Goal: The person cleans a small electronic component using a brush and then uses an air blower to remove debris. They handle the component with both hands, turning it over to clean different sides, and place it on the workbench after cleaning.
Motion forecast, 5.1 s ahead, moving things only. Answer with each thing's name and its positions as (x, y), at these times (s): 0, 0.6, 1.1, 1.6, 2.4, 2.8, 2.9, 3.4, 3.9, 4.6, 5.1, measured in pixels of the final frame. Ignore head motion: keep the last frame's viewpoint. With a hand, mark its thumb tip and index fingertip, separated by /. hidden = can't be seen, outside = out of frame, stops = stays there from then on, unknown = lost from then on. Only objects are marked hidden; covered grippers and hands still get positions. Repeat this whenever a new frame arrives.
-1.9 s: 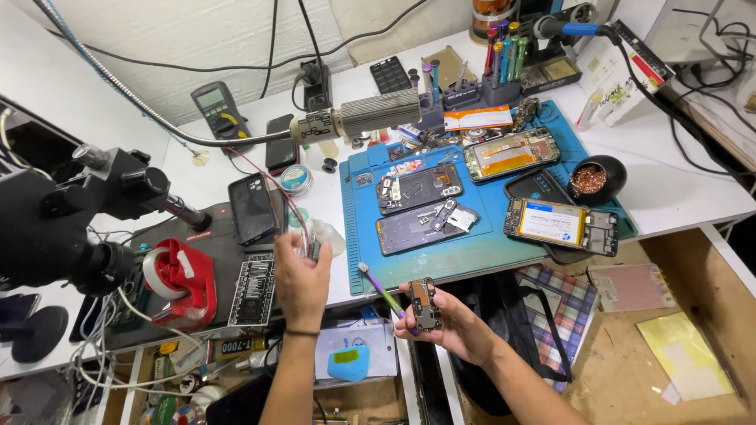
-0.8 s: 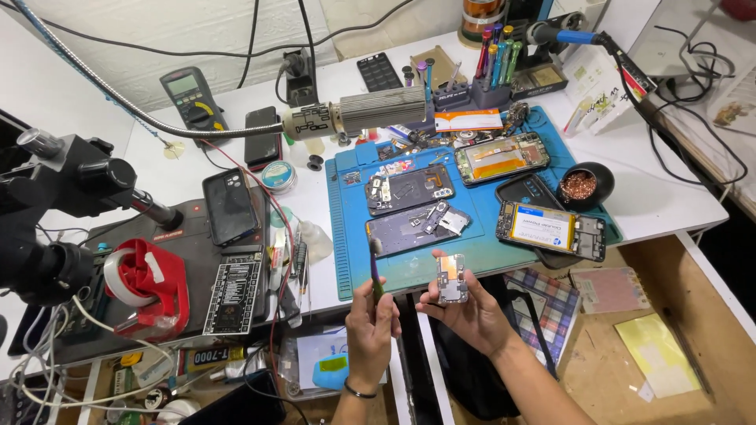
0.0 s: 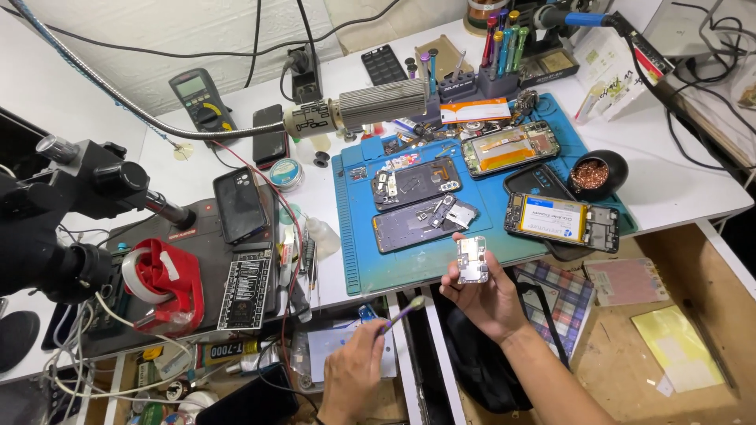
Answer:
small phone circuit board: (472, 260) (464, 268) (450, 297) (450, 304) (450, 299) (458, 290) (458, 291) (451, 294) (448, 297) (445, 302) (450, 294)
purple and green toothbrush: (392, 321) (389, 318) (419, 301) (416, 298) (411, 298) (421, 311) (418, 304) (411, 301) (403, 289) (401, 282) (399, 290)
left hand: (379, 339)/(386, 326) (377, 334)/(382, 328) (403, 325)/(409, 297) (402, 321)/(409, 295) (395, 319)/(403, 296) (405, 331)/(409, 314) (401, 325)/(407, 304) (394, 321)/(401, 301) (392, 312)/(395, 288) (387, 309)/(392, 283) (384, 316)/(389, 291)
right hand: (487, 254)/(456, 237) (479, 260)/(443, 245) (460, 283)/(416, 277) (459, 286)/(413, 284) (460, 285)/(419, 285) (471, 277)/(424, 270) (470, 279)/(425, 273) (463, 280)/(418, 275) (461, 281)/(423, 290) (459, 286)/(415, 286) (465, 280)/(420, 275)

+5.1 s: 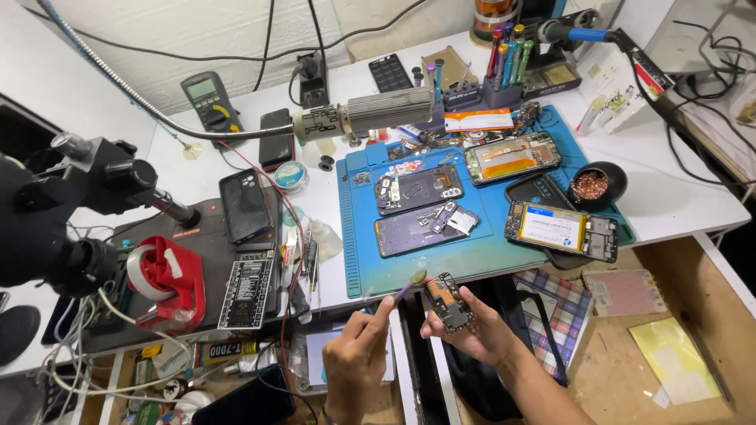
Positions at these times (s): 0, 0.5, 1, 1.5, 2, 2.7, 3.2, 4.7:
small phone circuit board: (448, 302) (452, 292) (453, 283) (449, 282) (449, 284) (448, 283) (448, 286) (438, 307)
purple and green toothbrush: (398, 296) (386, 301) (399, 310) (407, 328) (397, 315) (412, 325) (408, 325) (404, 320)
left hand: (382, 322)/(388, 297) (376, 330)/(373, 303) (385, 339)/(386, 312) (394, 354)/(395, 325) (380, 344)/(387, 318) (396, 347)/(402, 324) (396, 348)/(396, 328) (392, 346)/(396, 320)
right hand: (463, 288)/(419, 282) (468, 284)/(430, 268) (472, 286)/(434, 264) (465, 295)/(442, 261) (462, 299)/(442, 266) (459, 300)/(443, 266) (463, 297)/(438, 268) (452, 309)/(422, 277)

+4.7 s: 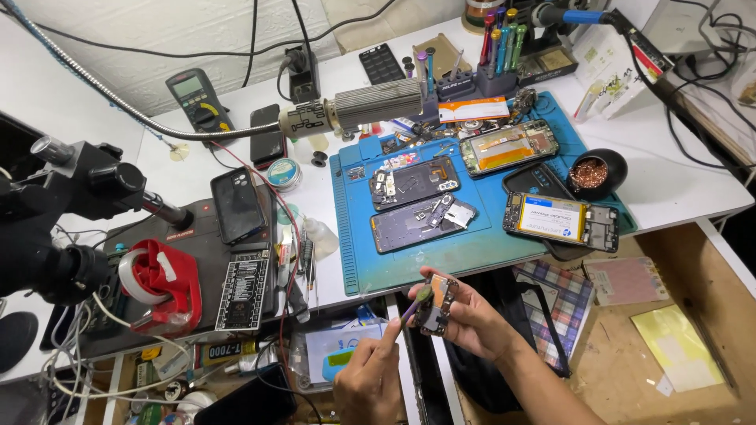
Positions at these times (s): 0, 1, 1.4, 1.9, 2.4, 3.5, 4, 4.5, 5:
small phone circuit board: (438, 303) (447, 291) (454, 285) (440, 294) (449, 288) (432, 309) (441, 302) (436, 304) (445, 288)
right hand: (453, 306)/(421, 273) (467, 292)/(433, 261) (470, 287)/(442, 254) (456, 299)/(429, 264) (463, 293)/(440, 256) (450, 312)/(416, 276) (455, 303)/(424, 269) (452, 307)/(419, 273) (459, 293)/(433, 259)

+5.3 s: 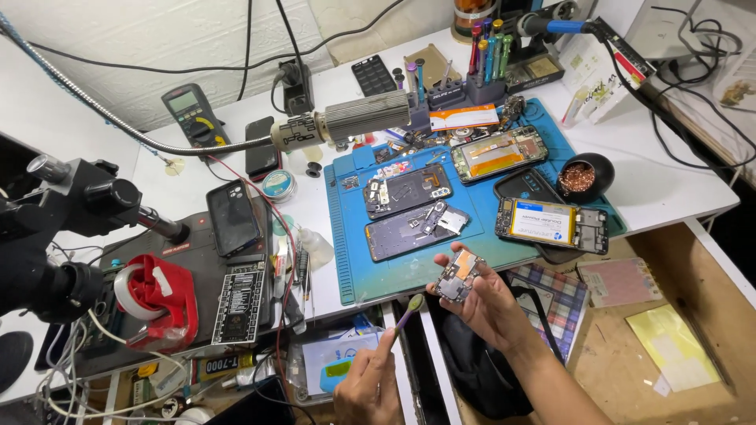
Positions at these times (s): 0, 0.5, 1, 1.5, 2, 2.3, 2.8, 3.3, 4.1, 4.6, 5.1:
small phone circuit board: (458, 275) (445, 294) (422, 318) (442, 294) (432, 303) (438, 295) (422, 316) (435, 301) (432, 306) (446, 288) (444, 286)
purple and green toothbrush: (398, 326) (398, 325) (396, 319) (402, 322) (401, 322) (401, 322) (401, 319) (399, 320) (403, 322) (404, 325) (420, 338)
left hand: (390, 353)/(390, 327) (390, 352)/(388, 326) (387, 348)/(386, 324) (392, 350)/(390, 324) (391, 350)/(391, 324) (392, 349)/(391, 323) (392, 348)/(390, 322) (390, 350)/(387, 324) (394, 350)/(394, 324) (395, 351)/(393, 326) (410, 364)/(411, 339)
right hand: (478, 281)/(455, 248) (461, 298)/(433, 264) (437, 323)/(407, 286) (455, 297)/(429, 265) (443, 308)/(416, 273) (450, 300)/(426, 265) (436, 319)/(408, 283) (452, 305)/(421, 274) (445, 309)/(418, 277) (462, 292)/(437, 260) (461, 290)/(436, 258)

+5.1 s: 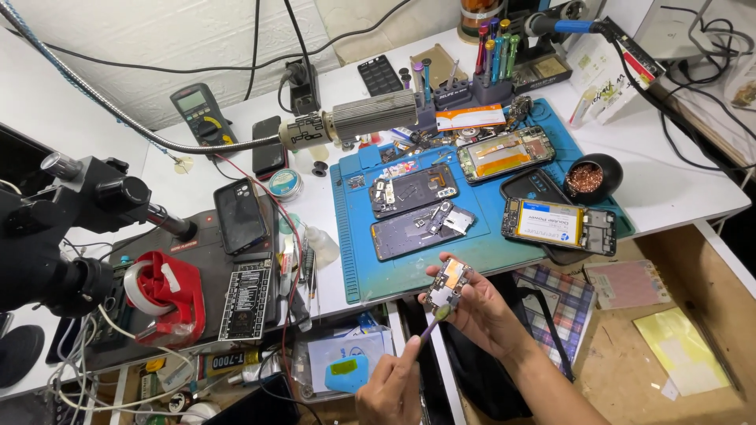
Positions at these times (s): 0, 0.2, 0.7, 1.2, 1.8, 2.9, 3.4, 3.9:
purple and green toothbrush: (424, 335) (410, 327) (410, 325) (411, 324) (417, 327) stops
left hand: (414, 361)/(415, 337) (403, 353)/(402, 328) (404, 351)/(399, 324) (405, 353)/(399, 324) (411, 357)/(407, 332) stops

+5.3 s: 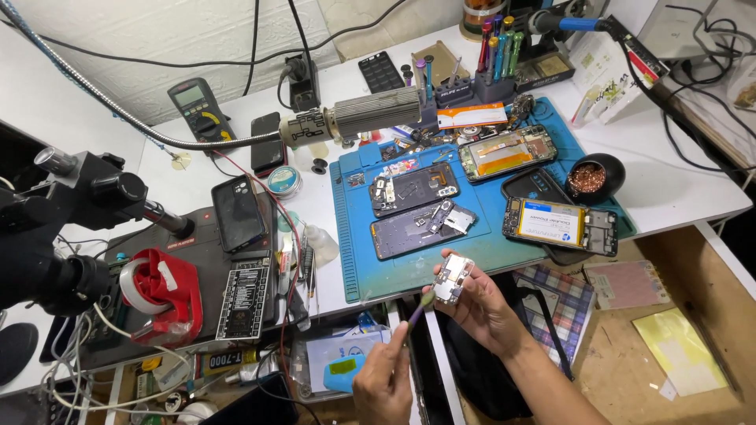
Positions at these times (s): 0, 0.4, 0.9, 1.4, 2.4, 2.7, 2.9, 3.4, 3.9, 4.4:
purple and green toothbrush: (410, 322) (410, 324) (433, 335) (428, 330) (416, 322) (425, 324) (418, 325) (446, 335) (440, 331) (433, 325)
left hand: (406, 351)/(399, 323) (406, 353)/(400, 325) (424, 361)/(425, 333) (419, 357)/(419, 329) (411, 352)/(406, 323) (417, 353)/(413, 324) (412, 354)/(407, 326) (435, 359)/(437, 332) (429, 356)/(431, 327) (424, 355)/(423, 325)

